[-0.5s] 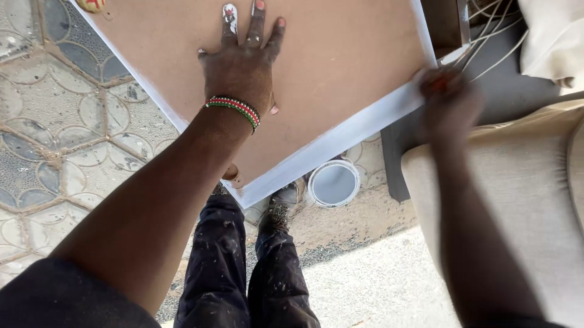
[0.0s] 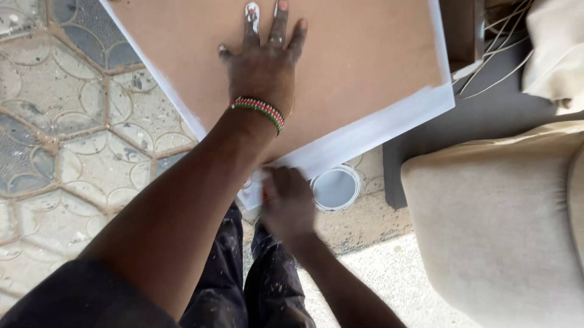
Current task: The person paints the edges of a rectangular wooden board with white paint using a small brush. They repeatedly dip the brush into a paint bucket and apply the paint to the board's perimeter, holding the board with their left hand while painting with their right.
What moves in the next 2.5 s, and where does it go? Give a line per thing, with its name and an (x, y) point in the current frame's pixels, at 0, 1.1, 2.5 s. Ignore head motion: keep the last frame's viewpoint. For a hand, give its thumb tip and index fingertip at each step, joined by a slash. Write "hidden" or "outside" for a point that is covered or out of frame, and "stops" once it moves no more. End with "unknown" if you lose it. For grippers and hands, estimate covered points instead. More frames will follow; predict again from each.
small orange paint brush: (267, 187) (407, 89) (330, 173)
left hand: (279, 77)/(302, 24) (274, 81)/(298, 25) (307, 198)/(305, 190)
right hand: (269, 182)/(265, 171) (412, 93)/(402, 89) (327, 176)/(326, 176)

